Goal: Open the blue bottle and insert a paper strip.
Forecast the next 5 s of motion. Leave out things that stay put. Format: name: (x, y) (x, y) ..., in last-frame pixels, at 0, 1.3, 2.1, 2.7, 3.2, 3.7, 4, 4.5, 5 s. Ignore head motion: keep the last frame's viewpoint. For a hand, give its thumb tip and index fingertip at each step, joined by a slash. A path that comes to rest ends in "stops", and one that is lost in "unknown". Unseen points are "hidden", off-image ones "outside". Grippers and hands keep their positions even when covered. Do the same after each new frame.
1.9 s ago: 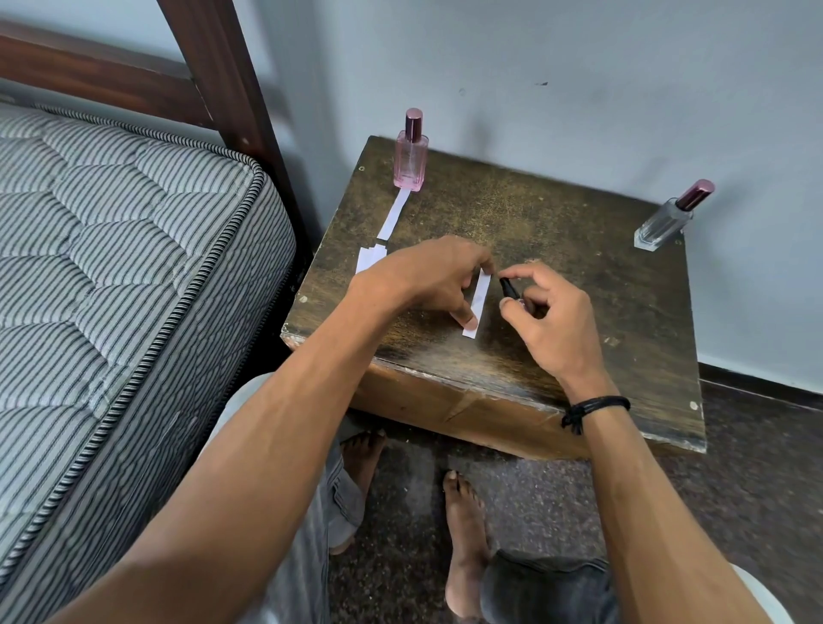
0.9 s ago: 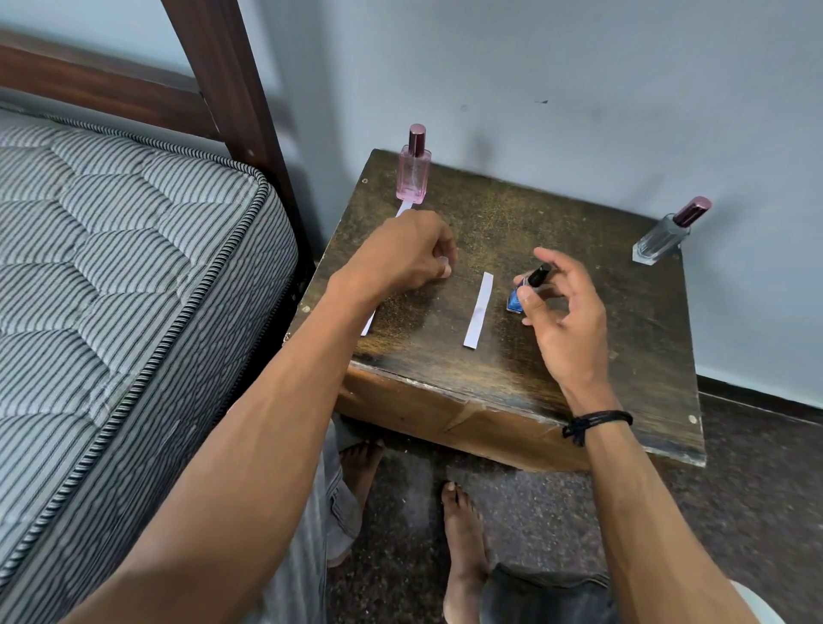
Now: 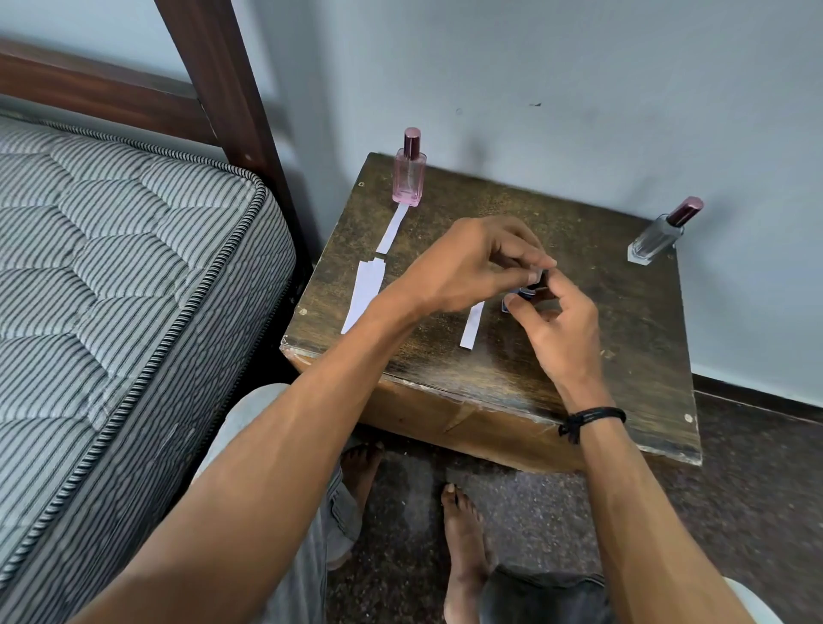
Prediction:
white paper strip: (475, 318) (475, 318) (475, 318) (475, 314) (476, 315) (476, 316) (476, 305) (480, 284) (489, 258)
left hand: (533, 274)/(548, 260) (538, 277)/(540, 272) (475, 251)/(474, 241) (483, 284)/(482, 272) (484, 281)/(486, 274) (484, 281)/(486, 280) (477, 262)/(481, 265) (484, 249)/(485, 244) (493, 229)/(495, 215)
right hand: (508, 297)/(512, 285) (505, 296)/(507, 291) (512, 293)/(523, 257) (545, 330)/(596, 289) (544, 336)/(588, 305) (540, 334)/(583, 304) (540, 331)/(579, 302) (538, 323)/(544, 314) (576, 286)/(592, 274)

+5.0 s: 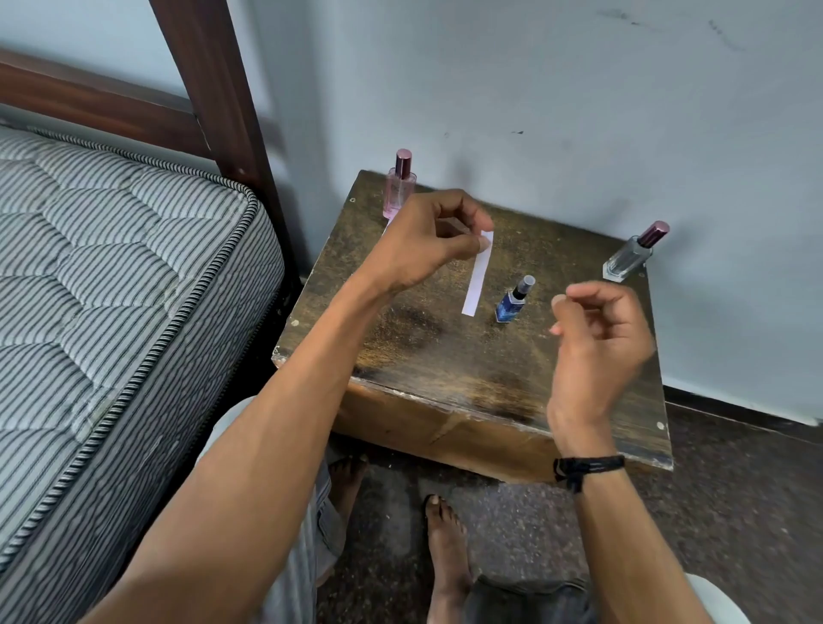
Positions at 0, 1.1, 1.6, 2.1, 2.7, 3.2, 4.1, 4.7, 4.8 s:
white paper strip: (478, 274) (497, 238) (503, 224) (504, 250) (498, 265) stops
left hand: (480, 246)/(483, 233) (483, 256)/(482, 236) (478, 267)/(475, 269) (486, 281)/(485, 282) (468, 288)/(488, 284) (473, 286)/(497, 283) (473, 290)/(488, 282) stops
right hand: (558, 301)/(572, 290) (523, 194)/(522, 196) (531, 180)/(530, 180) (522, 214)/(521, 216) (510, 241)/(510, 242) (507, 239)/(509, 240) (551, 289)/(540, 271) (506, 317)/(512, 294) (511, 309)/(515, 288)

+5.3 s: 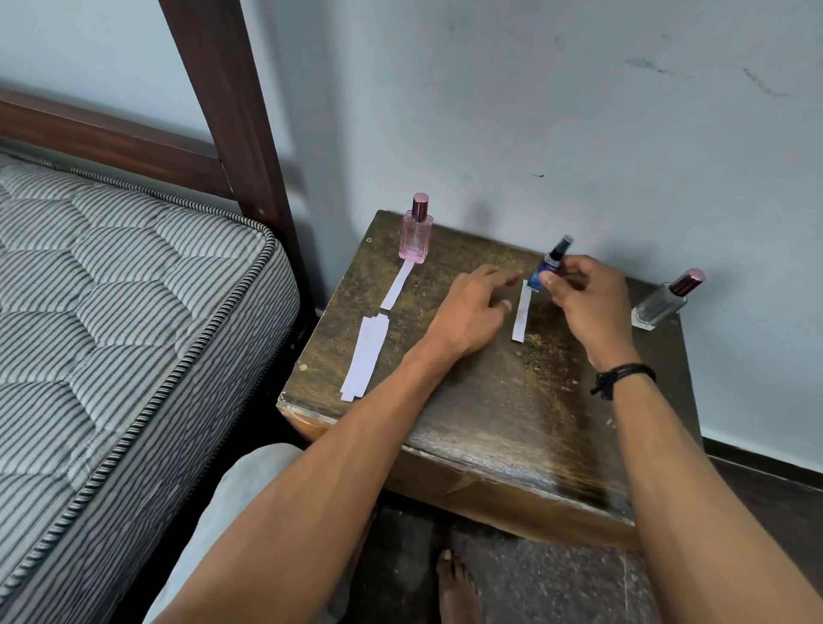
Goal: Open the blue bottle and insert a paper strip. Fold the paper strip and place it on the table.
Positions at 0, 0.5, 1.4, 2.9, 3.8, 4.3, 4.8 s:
left hand: (503, 308)/(516, 277) (514, 310)/(527, 265) (512, 311)/(523, 264) (505, 308)/(512, 266) (381, 327)/(395, 311) (338, 354)/(346, 332) (349, 350)/(350, 333)
right hand: (540, 274)/(543, 263) (542, 272)/(545, 259) (536, 273)/(543, 259) (537, 276)/(564, 255) (455, 400)/(453, 388) (358, 404)/(360, 372) (350, 400)/(354, 364)

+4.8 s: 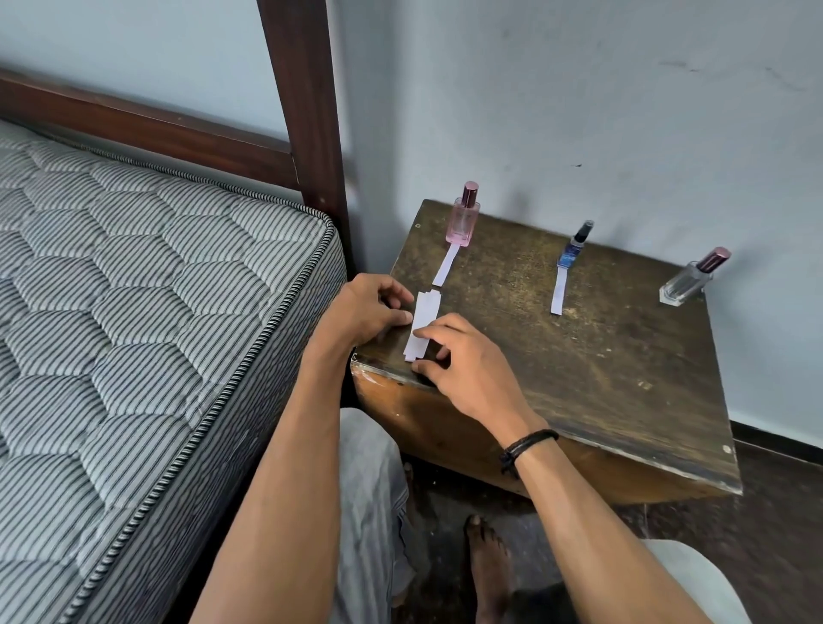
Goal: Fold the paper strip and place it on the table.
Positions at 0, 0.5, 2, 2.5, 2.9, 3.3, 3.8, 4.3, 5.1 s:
left hand: (408, 320)/(409, 305) (413, 324)/(416, 307) (415, 324)/(416, 300) (415, 322)/(415, 297) (415, 321)/(419, 288) stops
right hand: (413, 360)/(414, 331) (421, 358)/(416, 341) (418, 346)/(408, 338) (421, 346)/(408, 342) (416, 347)/(411, 346) (435, 323)/(429, 317) (422, 304)/(423, 291) (421, 304)/(423, 289) (422, 303)/(423, 301)

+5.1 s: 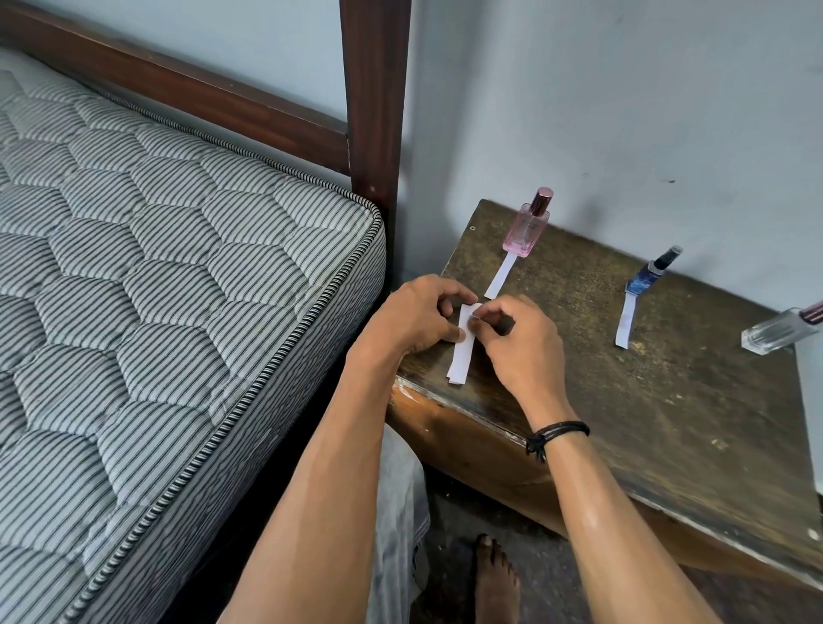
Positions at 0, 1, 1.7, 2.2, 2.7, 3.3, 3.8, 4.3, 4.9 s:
white paper strip: (463, 345) (565, 391) (595, 408) (590, 409) (598, 399) (596, 385) (599, 382) (600, 385) (598, 404)
white paper strip: hidden hidden hidden hidden (637, 408) (635, 394) (593, 372) (480, 349) (495, 348)
left hand: (467, 336)/(478, 299) (504, 313)/(510, 310) (597, 366)/(605, 356) (624, 373)/(622, 372) (628, 362)/(621, 361) (621, 350)/(611, 355) (575, 323)/(578, 322) (473, 315)/(467, 312) (505, 291)/(502, 282)
right hand: (473, 317)/(474, 315) (590, 365)/(593, 354) (618, 378)/(625, 382) (607, 369)/(617, 380) (603, 367)/(608, 378) (596, 380)/(605, 380) (606, 373)/(608, 377) (600, 367)/(603, 385) (606, 379)/(613, 411)

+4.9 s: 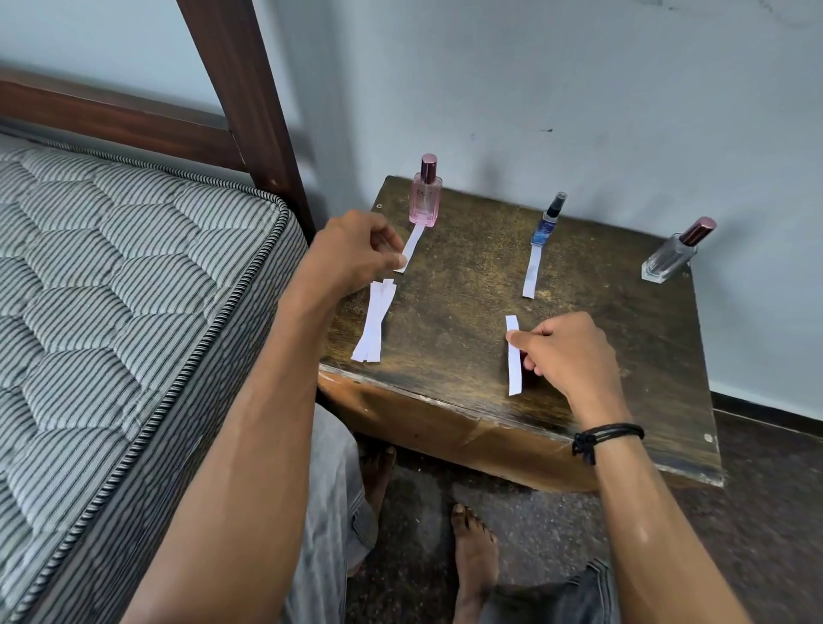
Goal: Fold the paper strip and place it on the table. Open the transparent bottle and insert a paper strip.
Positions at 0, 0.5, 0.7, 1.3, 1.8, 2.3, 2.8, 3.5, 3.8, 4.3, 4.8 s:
transparent glass perfume bottle: (669, 257) (669, 257) (669, 257) (669, 257) (672, 257) (659, 260) (606, 275) (538, 298) (541, 300) (531, 304) (550, 290)
metallic pink bottle cap: (698, 232) (698, 232) (698, 232) (698, 232) (698, 231) (682, 235) (628, 248) (555, 259) (555, 262) (541, 255) (560, 236)
left hand: (403, 261)/(399, 253) (483, 307)/(490, 300) (492, 318)/(498, 306) (506, 357)/(520, 323) (513, 355)/(522, 321) (518, 353)/(523, 320) (542, 299)/(537, 287) (550, 274)/(550, 261) (554, 277)/(549, 267) (543, 268)/(537, 257) (560, 249)/(555, 243)
right hand: (511, 329)/(520, 358) (514, 317)/(522, 358) (547, 310)/(548, 337) (647, 285)/(682, 276) (646, 251)/(675, 245) (642, 257)/(660, 254) (586, 275)/(606, 267) (517, 302)/(539, 277) (518, 306)/(537, 278) (507, 312)/(531, 273) (526, 298)/(570, 246)

